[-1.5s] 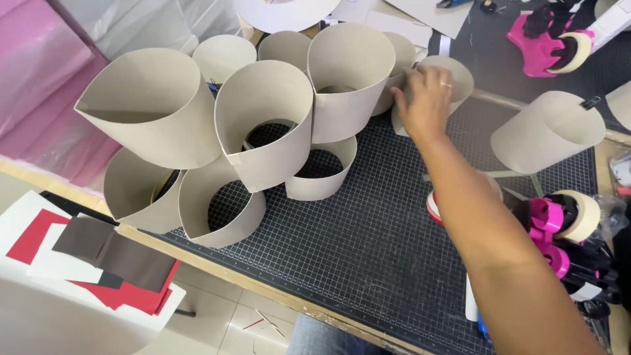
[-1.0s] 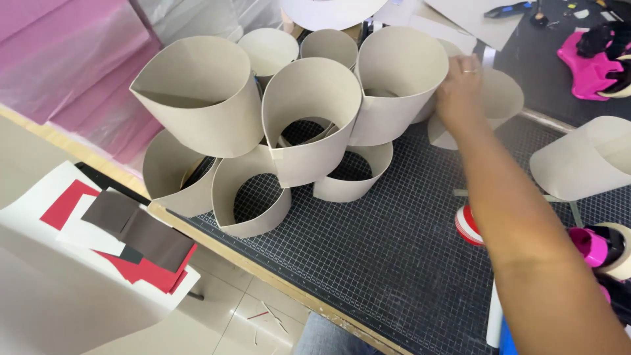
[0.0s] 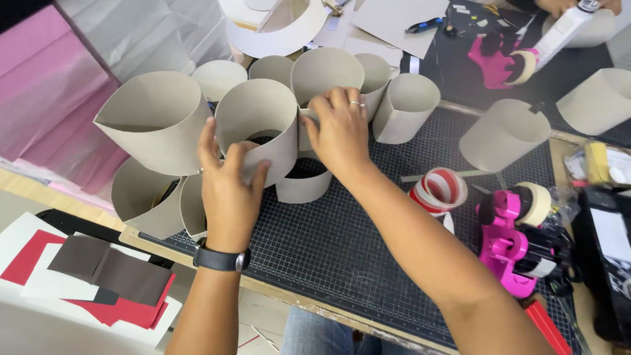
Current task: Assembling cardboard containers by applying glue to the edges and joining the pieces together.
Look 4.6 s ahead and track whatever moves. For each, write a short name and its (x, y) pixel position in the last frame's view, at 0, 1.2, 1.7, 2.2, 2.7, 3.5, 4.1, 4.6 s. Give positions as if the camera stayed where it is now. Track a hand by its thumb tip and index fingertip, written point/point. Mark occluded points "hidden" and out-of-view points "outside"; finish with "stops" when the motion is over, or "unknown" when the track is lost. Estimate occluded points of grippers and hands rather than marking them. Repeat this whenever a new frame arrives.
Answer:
teardrop-shaped cardboard sleeve: (155, 122) (155, 122) (155, 122) (155, 122) (160, 120) (289, 184) (358, 139) (358, 134)
teardrop-shaped cardboard sleeve: (256, 130) (359, 69) (395, 37) (394, 48) stops
teardrop-shaped cardboard sleeve: (325, 87) (451, 120) (444, 129) stops
teardrop-shaped cardboard sleeve: (304, 180) (304, 180) (304, 180) (304, 180) (306, 157) (458, 96) (458, 67) (458, 68)
left hand: (267, 163)/(252, 148) (363, 101)/(347, 89) (399, 61)/(396, 51) (325, 133)/(317, 98) (139, 159)/(125, 137) (286, 220)/(270, 210) (367, 159)/(362, 155) (336, 139)/(331, 120)
right hand: (306, 124)/(313, 110) (444, 137)/(446, 132) (452, 134)/(457, 120) (439, 197)/(438, 184) (287, 197)/(290, 168) (479, 108)/(477, 108) (472, 77)/(472, 58) (420, 245)/(417, 229)

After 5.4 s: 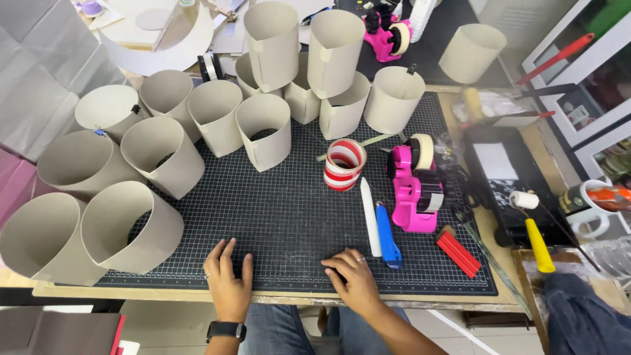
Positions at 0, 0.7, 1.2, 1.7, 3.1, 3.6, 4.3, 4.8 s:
left hand: (249, 257)/(234, 242) (233, 236)/(221, 225) (237, 235)/(227, 228) (236, 235)/(228, 229) (238, 237)/(228, 231) (238, 237)/(227, 231) (249, 243)/(244, 239) (250, 244)/(249, 239)
right hand: (327, 269)/(322, 263) (330, 263)/(326, 258) (332, 262)/(325, 257) (334, 260)/(327, 256) (329, 262)/(326, 256) (329, 258)/(325, 254) (329, 256)/(333, 241) (329, 259)/(335, 243)

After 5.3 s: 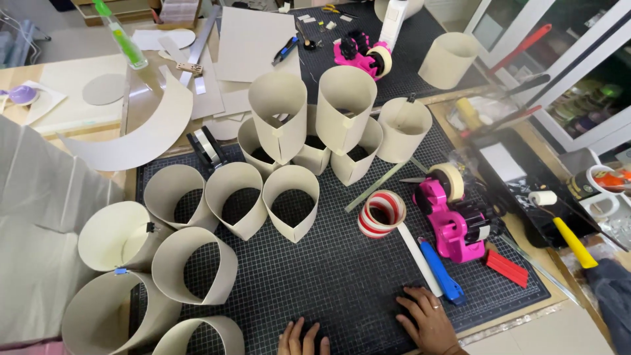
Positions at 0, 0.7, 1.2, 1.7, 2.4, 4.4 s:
teardrop-shaped cardboard sleeve: (291, 201) (291, 201) (293, 197) (306, 242) (398, 261) (390, 228)
left hand: (323, 335)/(317, 326) (334, 320)/(328, 306) (317, 236)/(308, 207) (335, 258)/(321, 250) (429, 286)/(410, 285) (417, 252)/(401, 247)
right hand: (399, 317)/(398, 299) (400, 316)/(400, 300) (404, 316)/(406, 301) (415, 312)/(413, 294) (465, 268)/(446, 265) (554, 216)/(505, 222)

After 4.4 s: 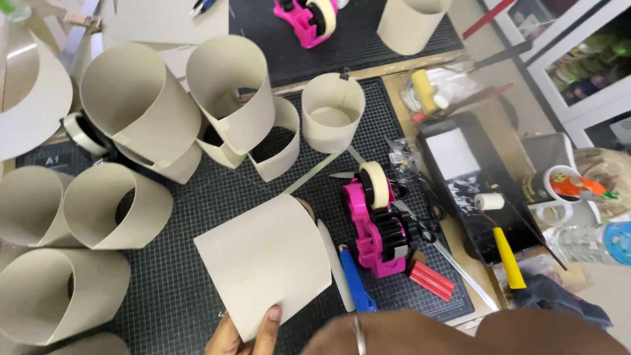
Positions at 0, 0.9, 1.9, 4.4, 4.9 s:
teardrop-shaped cardboard sleeve: (264, 264) (386, 235) outside outside outside
left hand: (275, 308)/(263, 296) (346, 245)/(344, 211) outside/(629, 342) outside outside
right hand: outside/(300, 352) (433, 345)/(435, 333) outside unknown

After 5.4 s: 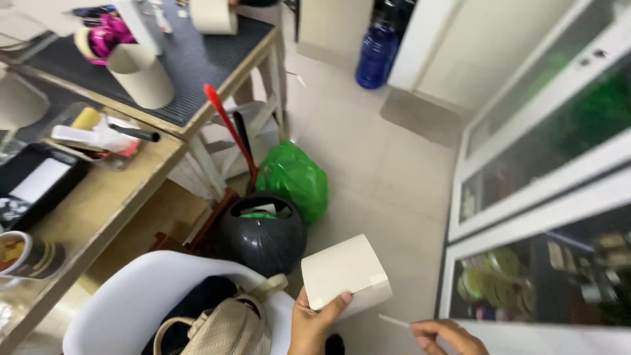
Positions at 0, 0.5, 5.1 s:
teardrop-shaped cardboard sleeve: (345, 276) (273, 166) hidden
red-handled broom with black dustpan: (233, 133) (233, 133) (319, 105)
left hand: (346, 296)/(331, 277) (277, 174)/(253, 178) unknown
right hand: (421, 339)/(415, 330) (405, 178)/(400, 179) (302, 112)/(303, 106)

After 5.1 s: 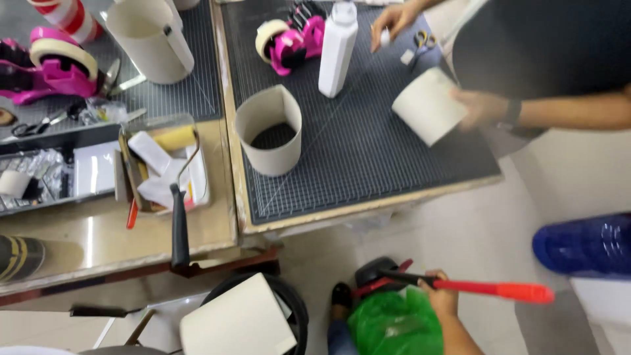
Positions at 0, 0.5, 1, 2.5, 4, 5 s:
teardrop-shaped cardboard sleeve: hidden hidden (276, 240) (252, 165) (271, 144) (276, 151)
red-handled broom with black dustpan: (449, 285) (461, 273) (427, 272) hidden hidden hidden
right hand: (419, 280)/(427, 274) (431, 271)/(439, 262) (398, 297)/(398, 283) (284, 106)/(284, 99) (292, 136)/(284, 144) (301, 148)/(304, 154)

